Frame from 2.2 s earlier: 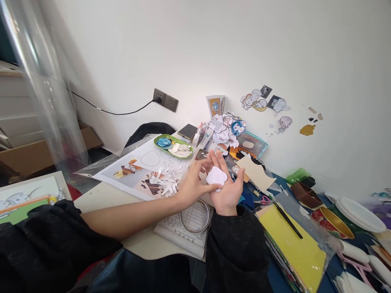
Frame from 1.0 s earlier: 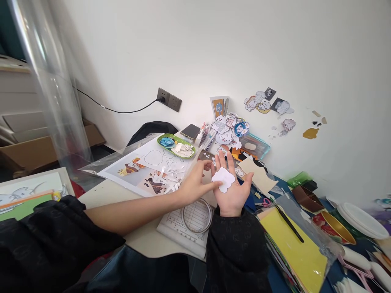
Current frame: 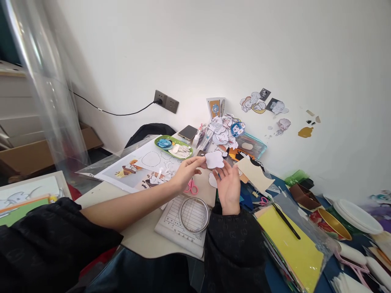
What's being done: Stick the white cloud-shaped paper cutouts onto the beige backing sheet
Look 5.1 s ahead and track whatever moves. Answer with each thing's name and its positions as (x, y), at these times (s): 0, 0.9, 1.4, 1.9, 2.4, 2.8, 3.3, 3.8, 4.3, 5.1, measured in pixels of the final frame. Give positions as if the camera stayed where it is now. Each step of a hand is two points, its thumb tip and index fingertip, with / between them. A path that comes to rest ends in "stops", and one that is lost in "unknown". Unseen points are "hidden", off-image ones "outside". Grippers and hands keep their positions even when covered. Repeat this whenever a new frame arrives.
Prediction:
white cloud-shaped paper cutout: (214, 160) (212, 165) (213, 168) (215, 182) (210, 183) (225, 182) (221, 185) (217, 160) (215, 164) (216, 182)
left hand: (206, 159)/(208, 164) (211, 166)/(209, 165) (212, 165)/(208, 169) (221, 191)/(214, 180) (221, 189)/(210, 166) (221, 195)/(215, 174) (218, 183)/(214, 185) (207, 162)/(210, 163) (211, 169)/(206, 168) (217, 183)/(211, 180)
right hand: (235, 164)/(222, 159) (221, 165)/(213, 172) (239, 165)/(221, 162) (236, 166)/(216, 155) (237, 166)/(213, 155) (256, 172)/(235, 153) (242, 168)/(225, 157) (221, 167)/(218, 163) (215, 168)/(216, 168) (235, 165)/(214, 157)

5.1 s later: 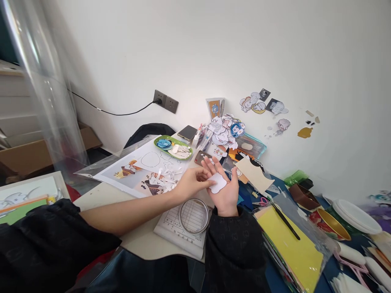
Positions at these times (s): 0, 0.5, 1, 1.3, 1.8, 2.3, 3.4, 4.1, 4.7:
white cloud-shaped paper cutout: (216, 182) (210, 183) (220, 183) (217, 182) (217, 183) (221, 182) (210, 165) (222, 164) (211, 174)
left hand: (218, 183)/(211, 180) (221, 184)/(209, 174) (218, 184)/(207, 177) (220, 190)/(208, 177) (220, 184)/(206, 176) (221, 188)/(214, 176) (206, 162)/(204, 167) (213, 179)/(215, 164) (212, 166)/(208, 170)
right hand: (235, 165)/(214, 158) (233, 165)/(209, 156) (247, 167)/(224, 155) (243, 168)/(218, 155) (245, 169)/(220, 155) (250, 169)/(223, 154) (223, 167)/(218, 165) (225, 166)/(224, 167) (223, 167)/(217, 168)

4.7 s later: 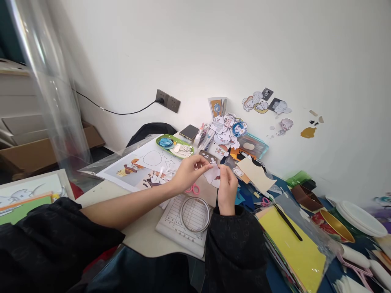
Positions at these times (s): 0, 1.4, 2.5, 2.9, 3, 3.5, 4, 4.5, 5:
white cloud-shaped paper cutout: (213, 173) (217, 180) (217, 180) (217, 166) (217, 158) (228, 161) (208, 170) (217, 183) (212, 179)
left hand: (213, 165)/(209, 169) (221, 186)/(213, 151) (217, 177)/(212, 178) (211, 164)/(210, 167) (208, 160)/(211, 162) (216, 178)/(218, 162) (213, 168)/(210, 171) (218, 176)/(219, 176) (222, 190)/(219, 158)
right hand: (224, 166)/(218, 167) (243, 169)/(225, 154) (237, 167)/(219, 154) (242, 169)/(234, 160) (230, 169)/(226, 161) (231, 170)/(232, 166) (207, 174)/(208, 173) (237, 167)/(222, 158) (237, 170)/(226, 157)

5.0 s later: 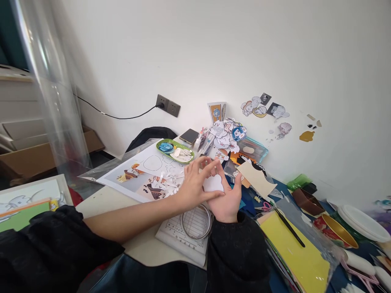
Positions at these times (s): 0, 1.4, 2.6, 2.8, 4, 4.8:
white cloud-shaped paper cutout: (213, 185) (214, 187) (220, 185) (224, 187) (256, 165) (312, 184)
beige backing sheet: (257, 179) (257, 179) (257, 179) (257, 179) (257, 175) (268, 166)
left hand: (224, 195)/(220, 163) (224, 190)/(216, 183) (219, 180)/(214, 184) (220, 184)/(216, 187) (197, 157)/(201, 156) (208, 172)/(211, 170)
right hand: (238, 175)/(227, 162) (242, 177)/(220, 160) (239, 176)/(225, 161) (242, 177)/(232, 165) (249, 175)/(258, 172) (278, 183)/(306, 191)

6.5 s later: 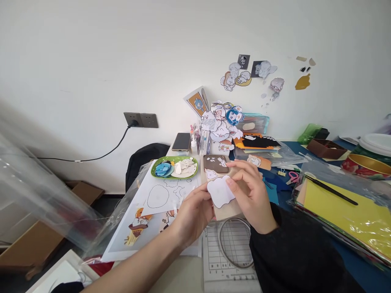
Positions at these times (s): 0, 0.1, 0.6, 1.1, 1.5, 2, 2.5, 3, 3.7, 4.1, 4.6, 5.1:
beige backing sheet: (226, 200) (227, 200) (228, 198) (230, 197) (230, 197) (230, 198) (228, 198) (232, 186) (230, 184) (229, 184) (229, 185) (232, 182)
left hand: (216, 195)/(226, 182) (216, 194)/(227, 181) (214, 193)/(228, 180) (214, 184)/(229, 178) (211, 184)/(226, 176) (213, 184)/(226, 177) (210, 184)/(225, 176) (210, 179)/(222, 179) (209, 179)/(219, 183) (209, 179)/(218, 187) (208, 179)/(219, 188) (210, 180)/(222, 184)
right hand: (229, 179)/(230, 189) (229, 178)/(231, 188) (230, 178)/(233, 188) (232, 178)/(235, 188) (234, 180)/(237, 189) (235, 182)/(239, 193) (229, 182)/(237, 193) (223, 187)/(230, 194) (221, 190)/(227, 193) stops

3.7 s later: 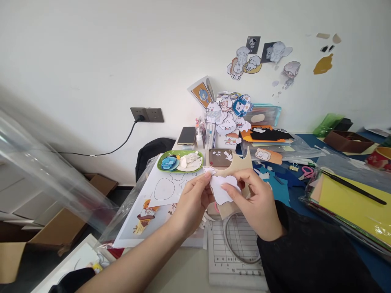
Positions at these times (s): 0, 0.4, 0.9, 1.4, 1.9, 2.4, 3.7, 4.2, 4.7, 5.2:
white cloud-shaped paper cutout: (225, 190) (224, 189) (223, 189) (226, 186) (230, 183) (225, 185) (228, 182) (228, 182) (227, 183) (225, 186)
beige backing sheet: (235, 178) (235, 178) (235, 179) (238, 176) (242, 174) (236, 172) (236, 175) stops
left hand: (213, 172)/(224, 177) (213, 173)/(223, 181) (213, 172)/(224, 182) (214, 174)/(227, 178) (227, 186)/(234, 175) (223, 185)/(228, 171) (224, 182)/(235, 174) (223, 180)/(234, 176) (223, 181)/(234, 174) (213, 172)/(227, 178)
right hand: (227, 184)/(233, 188) (225, 184)/(232, 187) (225, 184)/(233, 188) (227, 182)/(234, 185) (230, 180)/(238, 183) (233, 185)/(234, 187) (234, 176)/(236, 179) (234, 176)/(237, 181) (232, 177)/(235, 181) (225, 184)/(230, 182)

